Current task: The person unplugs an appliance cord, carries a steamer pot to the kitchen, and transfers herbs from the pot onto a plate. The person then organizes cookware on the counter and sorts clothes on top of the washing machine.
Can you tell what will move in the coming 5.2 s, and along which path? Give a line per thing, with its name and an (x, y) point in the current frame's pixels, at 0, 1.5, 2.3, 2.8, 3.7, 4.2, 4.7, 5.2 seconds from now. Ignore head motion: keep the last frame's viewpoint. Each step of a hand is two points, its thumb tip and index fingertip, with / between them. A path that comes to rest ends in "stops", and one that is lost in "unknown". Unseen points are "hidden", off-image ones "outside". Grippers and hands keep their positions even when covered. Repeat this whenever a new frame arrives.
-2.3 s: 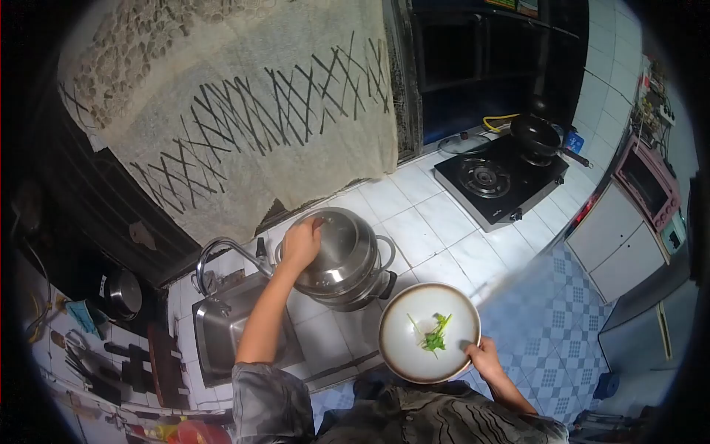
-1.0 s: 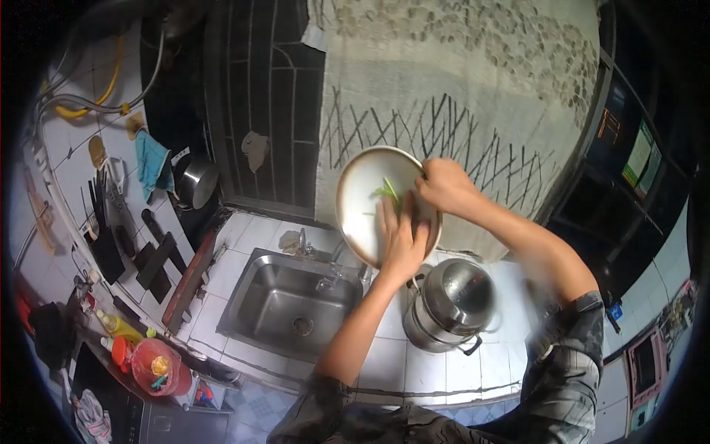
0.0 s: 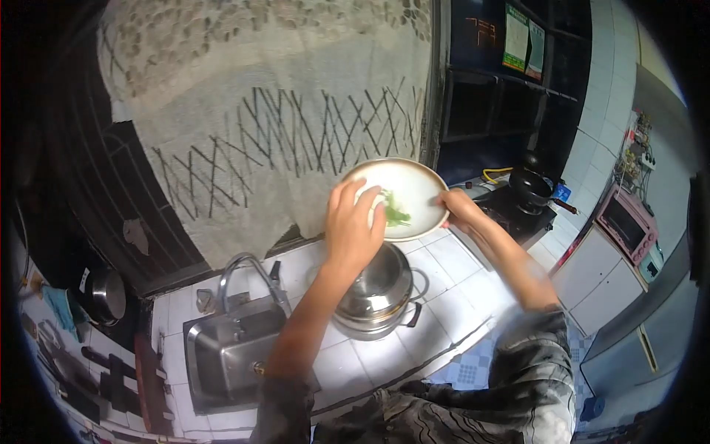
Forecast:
brown-rimmed white plate with herbs: (395, 200) (414, 243) (414, 243) (414, 243) (414, 243) hidden hidden hidden
steel and glass steamer lid: (372, 277) (393, 227) (412, 240) (412, 245) (416, 238) stops
perforated steel steamer basket: (373, 306) (373, 306) (373, 306) (373, 306) (366, 286) (317, 266) (150, 292) (149, 296)
left hand: (378, 209)/(376, 192) (412, 191)/(409, 192) (424, 217)/(420, 217) (421, 226)/(418, 222) (320, 282)/(304, 282) (245, 252)/(241, 252) (84, 233)/(96, 246) (98, 349)/(98, 341)
right hand: (437, 200)/(432, 207) (445, 242)/(446, 239) (459, 293)/(455, 295) (458, 294)/(454, 295) (406, 308)/(404, 303) (382, 291)/(386, 282) (214, 275)/(211, 290) (197, 311)/(191, 313)

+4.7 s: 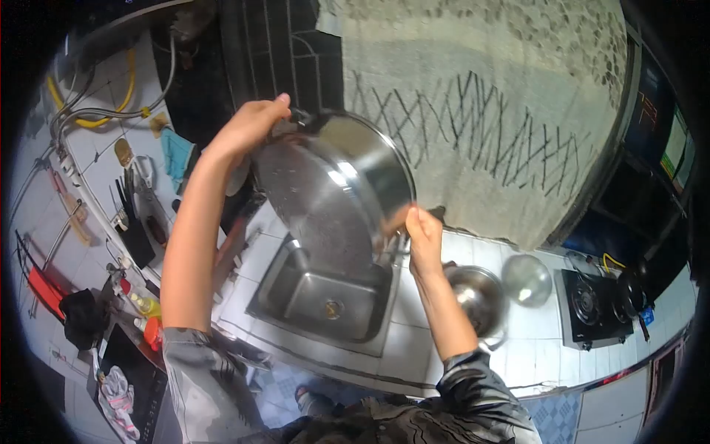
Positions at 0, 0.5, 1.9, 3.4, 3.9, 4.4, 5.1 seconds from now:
perforated steel steamer basket: (335, 191) (300, 193) hidden hidden (207, 104) stops
left hand: (289, 100)/(288, 119) (207, 209)/(212, 203) unknown
right hand: (410, 212)/(395, 222) (343, 231)/(332, 230) unknown

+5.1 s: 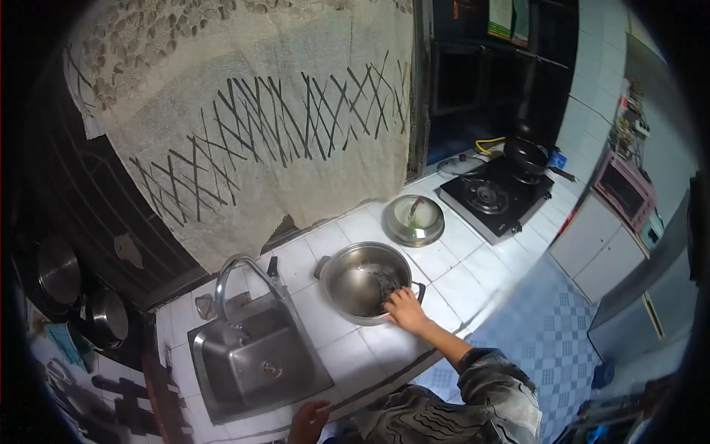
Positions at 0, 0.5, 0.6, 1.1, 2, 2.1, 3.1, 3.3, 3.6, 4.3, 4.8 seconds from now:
steel pot with black handles: (367, 283) (353, 229) stops
left hand: (327, 414)/(326, 405) (354, 391)/(350, 384) (356, 394)/(352, 388) (328, 410)/(327, 410) outside outside outside outside unknown
right hand: (386, 317)/(384, 304) (359, 253)/(361, 241) (357, 248)/(360, 237) (371, 376)/(369, 377) (450, 416)/(453, 409) (455, 417)/(457, 412) (465, 436)/(468, 432) outside outside unknown

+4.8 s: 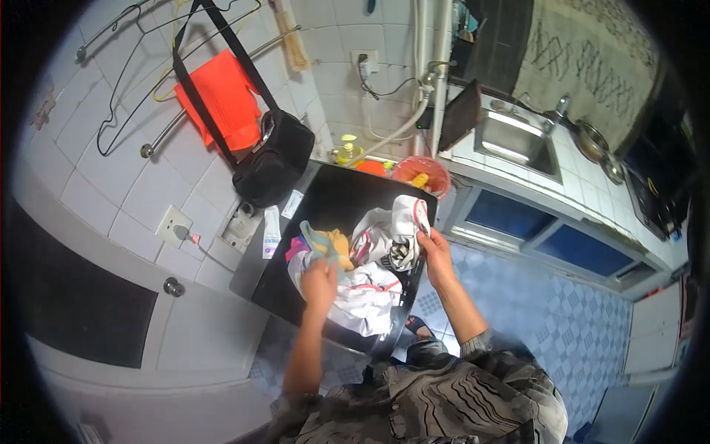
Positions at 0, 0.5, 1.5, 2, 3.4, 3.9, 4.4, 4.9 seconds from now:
white garment with red stripes: (375, 266) (356, 265) (504, 348) (495, 339) (492, 390) (498, 386) (475, 356) (391, 341)
yellow and green cloth: (328, 248) (307, 241) (320, 248) stops
left hand: (335, 266)/(327, 265) (281, 236)/(281, 235) (433, 274)/(431, 256) (434, 272)/(431, 256) (429, 271)/(426, 256) (431, 278)/(431, 263) (347, 378)/(344, 368) (237, 408)/(230, 400)
right hand: (418, 235)/(413, 232) (360, 311)/(365, 290) (514, 352)/(518, 350) (505, 347)/(510, 344) (497, 392)/(501, 392) (501, 389)/(507, 386) (479, 371)/(487, 363) (360, 355)/(369, 344)

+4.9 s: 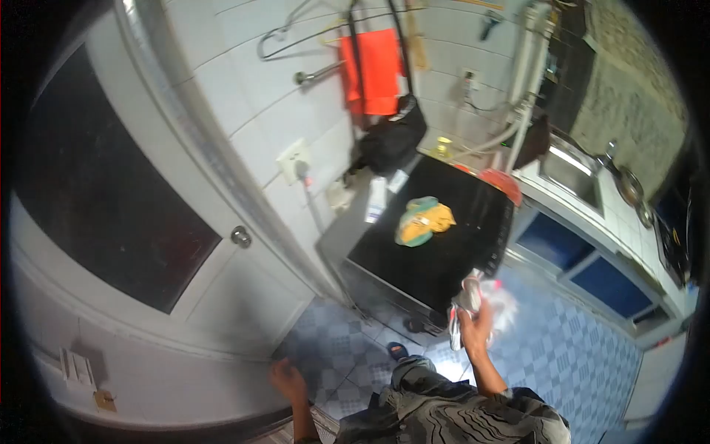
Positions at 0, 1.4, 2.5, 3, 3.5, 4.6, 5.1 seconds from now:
white garment with red stripes: (481, 307) (427, 264) (428, 268) (433, 265) (428, 265) (452, 271) (469, 268)
white door with dark glass panel: (161, 239) (142, 237) (123, 274) (121, 264) (124, 269) (162, 262) (162, 262)
left hand: (293, 371)/(287, 360) (201, 234)/(204, 237) (172, 291)/(171, 292) (175, 278)/(173, 286) (178, 286)/(173, 292) (333, 315)/(332, 304) (458, 286)/(464, 269)
right hand: (463, 311)/(472, 301) (408, 249)/(418, 244) (415, 250)/(426, 245) (419, 252)/(431, 244) (410, 253)/(425, 245) (409, 275)/(420, 263) (435, 319)/(439, 299)

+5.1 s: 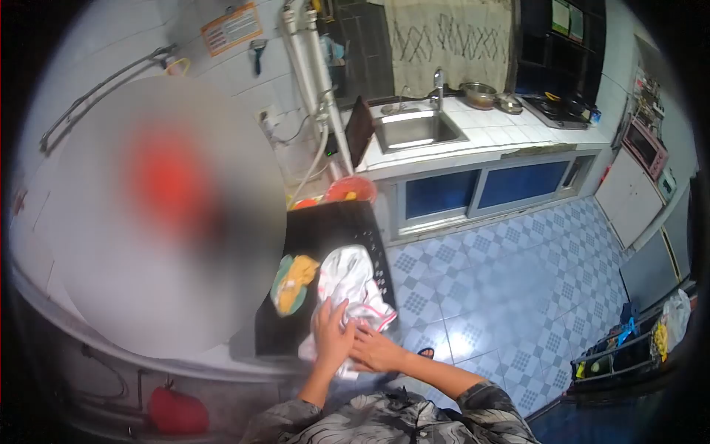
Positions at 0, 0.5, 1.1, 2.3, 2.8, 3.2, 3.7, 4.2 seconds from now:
white garment with red stripes: (351, 302) (356, 284) (354, 286) (361, 275) (288, 304) (318, 295) (354, 282) (357, 289)
left hand: (351, 324)/(345, 308) (377, 295)/(354, 276) (379, 298)/(341, 287) (381, 296)/(359, 277) (318, 343)/(299, 327) unknown
right hand: (357, 362)/(345, 345) (544, 359)/(543, 361) (506, 249)/(508, 251) (462, 315)/(462, 318) (437, 334)/(436, 338) unknown

